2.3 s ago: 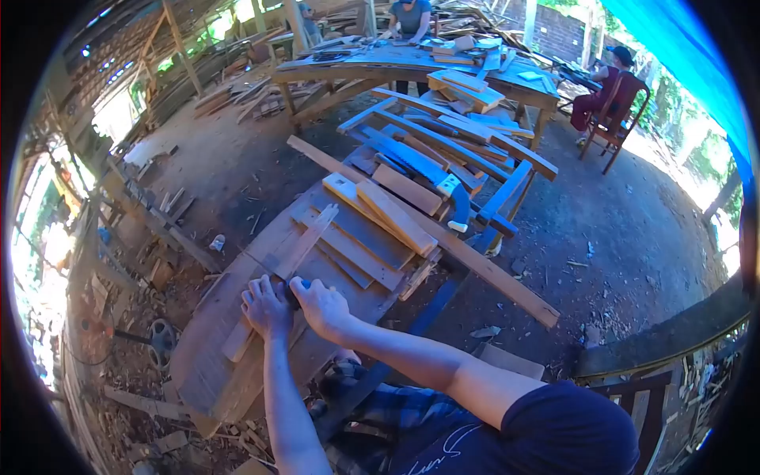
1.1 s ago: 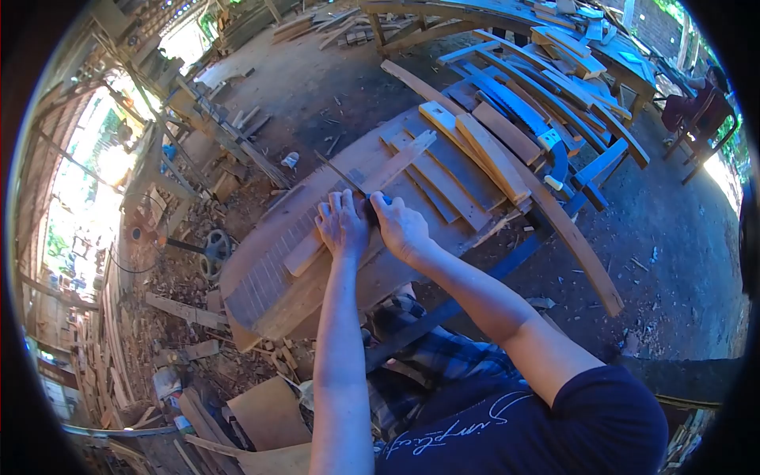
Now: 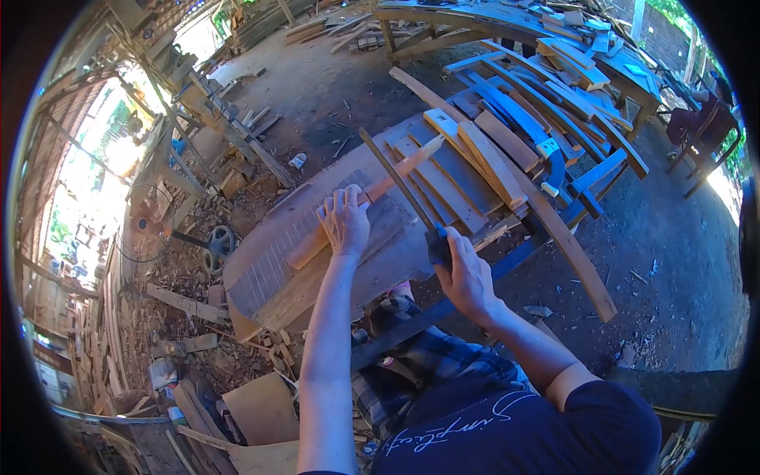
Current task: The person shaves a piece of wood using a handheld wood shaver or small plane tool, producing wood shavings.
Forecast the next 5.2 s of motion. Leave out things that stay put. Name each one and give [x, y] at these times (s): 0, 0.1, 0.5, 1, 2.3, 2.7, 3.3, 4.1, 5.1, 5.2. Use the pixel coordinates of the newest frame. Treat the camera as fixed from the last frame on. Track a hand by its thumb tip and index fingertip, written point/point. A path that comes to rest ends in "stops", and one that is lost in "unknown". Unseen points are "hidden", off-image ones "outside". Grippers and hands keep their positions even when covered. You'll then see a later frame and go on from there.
long metal file with blue handle: [406, 194] [397, 193] [371, 193] [354, 182] [358, 187] [350, 182] [365, 195] [402, 228] [402, 224] [409, 229]
right hand: [437, 262]/[447, 227] [430, 255]/[437, 220] [404, 245]/[407, 218] [387, 219]/[384, 204] [384, 215]/[381, 200] [390, 218]/[385, 201] [403, 241]/[400, 219] [443, 281]/[442, 249] [452, 272]/[448, 231] [455, 282]/[455, 244]

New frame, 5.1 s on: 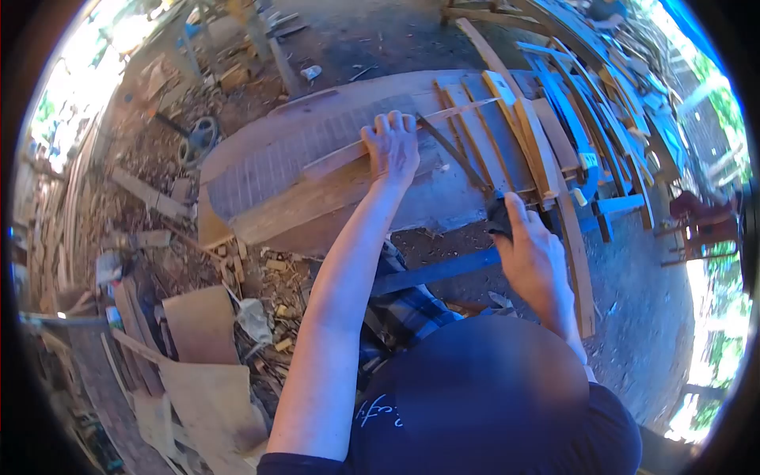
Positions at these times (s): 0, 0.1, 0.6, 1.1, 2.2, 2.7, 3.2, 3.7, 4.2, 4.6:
thin wooden slat with splintered end: [401, 133] [404, 132] [412, 132] [415, 136] [415, 136] [412, 121] [407, 121] stops
long metal file with blue handle: [462, 166] [462, 174] [464, 185] [471, 193] [511, 146] [478, 154] [433, 123] [417, 110] [412, 104] [410, 102]
left hand: [404, 134]/[403, 125] [412, 132]/[409, 125] [419, 136]/[411, 120] [419, 143]/[412, 124] [420, 144]/[410, 128] [404, 107]/[397, 112] [398, 106]/[388, 110] [397, 109]/[388, 114] [396, 106]/[389, 112] [392, 107]/[382, 112]
right hand: [497, 237]/[510, 195] [491, 248]/[505, 210] [482, 259]/[500, 224] [491, 263]/[507, 230] [533, 170]/[542, 180] [483, 231]/[505, 202] [445, 182]/[460, 160] [434, 160]/[439, 140] [434, 147]/[433, 135] [429, 148]/[430, 135]

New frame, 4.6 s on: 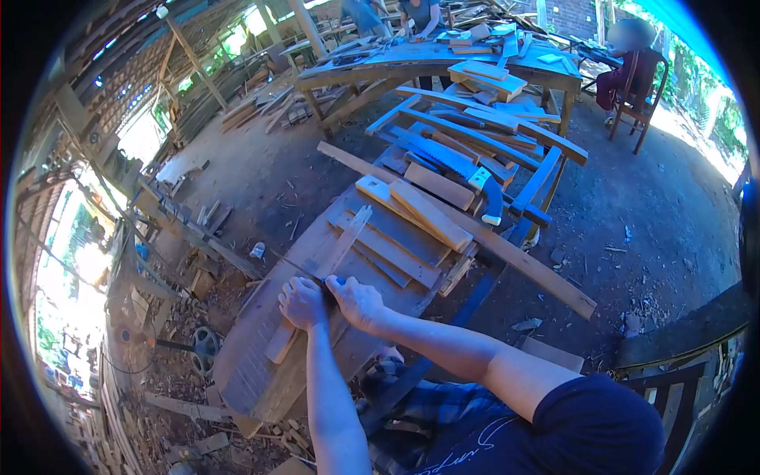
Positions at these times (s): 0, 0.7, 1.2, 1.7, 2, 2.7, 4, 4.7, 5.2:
long metal file with blue handle: [304, 272] [306, 273] [306, 273] [306, 272] [308, 274] [315, 276] [333, 290] [321, 282] [328, 284]
right hand: [340, 294]/[335, 284] [341, 296]/[337, 286] [341, 296]/[337, 285] [340, 297]/[336, 288] [340, 298]/[334, 287] [336, 298]/[333, 289] [351, 307]/[353, 297] [347, 306]/[350, 296] [356, 305]/[359, 298]

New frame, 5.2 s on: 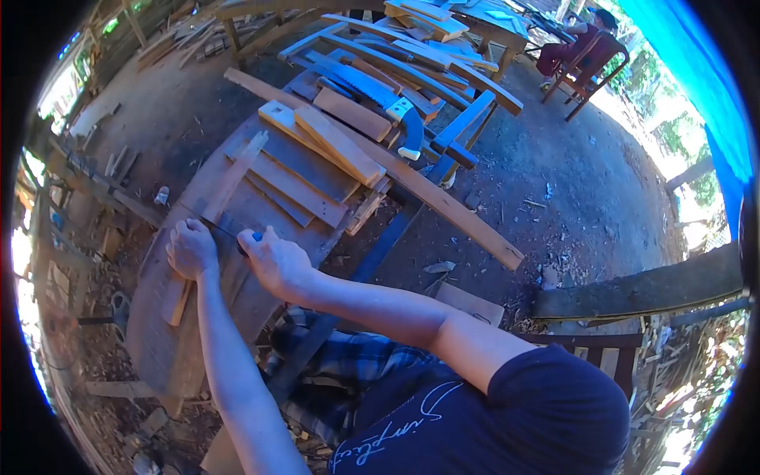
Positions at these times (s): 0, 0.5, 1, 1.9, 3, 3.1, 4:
long metal file with blue handle: [218, 228] [209, 225] [210, 226] [208, 225] [205, 224] [207, 226] [193, 217]
right hand: [250, 251]/[254, 242] [240, 251]/[242, 239] [242, 253]/[245, 239] [241, 255]/[246, 240] [235, 251]/[239, 235] [240, 256]/[244, 243] [221, 240]/[227, 229]

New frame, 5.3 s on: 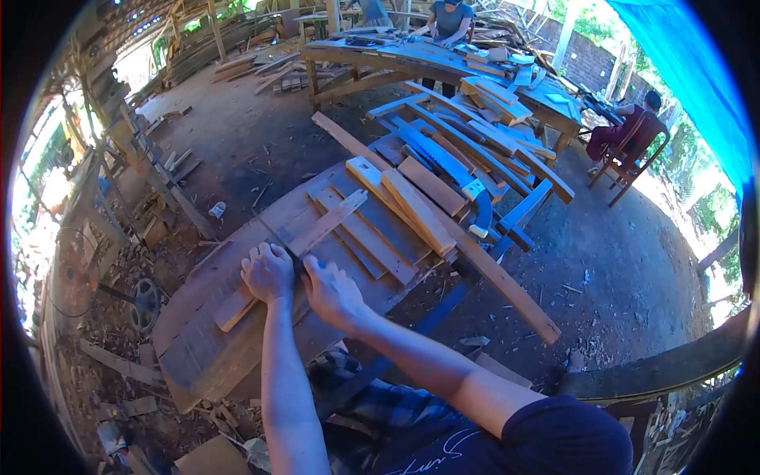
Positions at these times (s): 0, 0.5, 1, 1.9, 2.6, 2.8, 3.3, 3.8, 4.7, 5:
thin wooden slat with splintered end: [290, 255] [291, 254] [288, 255] [287, 253] [291, 252] [293, 257] [382, 296] [415, 351] [303, 305] [293, 264]
long metal file with blue handle: [285, 247] [279, 241] [294, 254] [291, 243] [384, 210] [386, 217] [389, 229] [389, 229] [370, 210] [400, 209]
left hand: [271, 247]/[268, 255] [269, 246]/[267, 253] [270, 246]/[267, 255] [269, 248]/[266, 256] [295, 248]/[275, 252] [299, 264]/[276, 254] [373, 331]/[354, 317] [421, 366]/[415, 360] [314, 326]/[302, 317] [301, 275]/[294, 271]
right hand: [307, 275]/[314, 267] [303, 267]/[308, 261] [319, 284]/[325, 277] [313, 277]/[321, 269] [397, 244]/[397, 219] [392, 248]/[385, 222] [383, 313]/[383, 296] [425, 355]/[430, 332] [373, 245]/[392, 233] [408, 251]/[414, 247]

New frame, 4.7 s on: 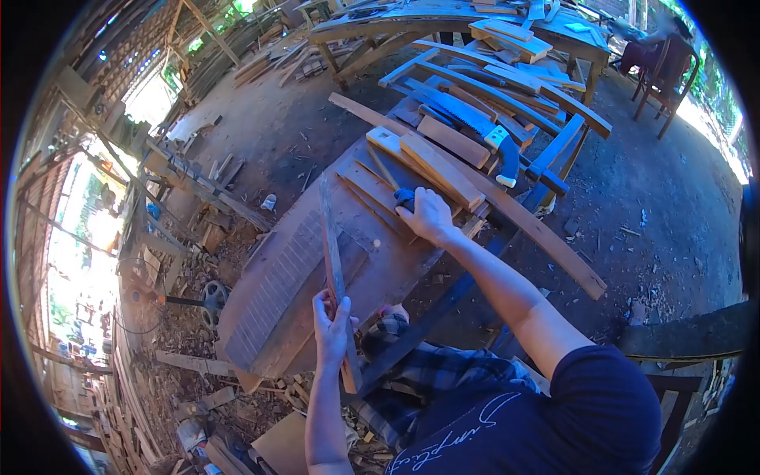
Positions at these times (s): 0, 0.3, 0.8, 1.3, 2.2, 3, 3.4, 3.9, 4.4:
thin wooden slat with splintered end: [335, 280] [320, 245] [313, 226] [317, 230] [318, 239] [319, 237] [325, 234] stops
long metal file with blue handle: [391, 178] [411, 174] [425, 205] [403, 236] [346, 239] [316, 240] [319, 235] [318, 236] [324, 239]
left hand: [345, 299]/[337, 292] [327, 254]/[323, 251] [318, 229]/[308, 223] [315, 230]/[310, 229] [314, 238]/[308, 235] [304, 234]/[304, 242] stops
right hand: [400, 212]/[417, 197] [426, 214]/[436, 209] [447, 247]/[452, 246] [438, 263]/[440, 264] [382, 273]/[385, 262] [349, 261]/[355, 253] [341, 259]/[347, 249] [349, 261]/[354, 251] [349, 265]/[354, 254]

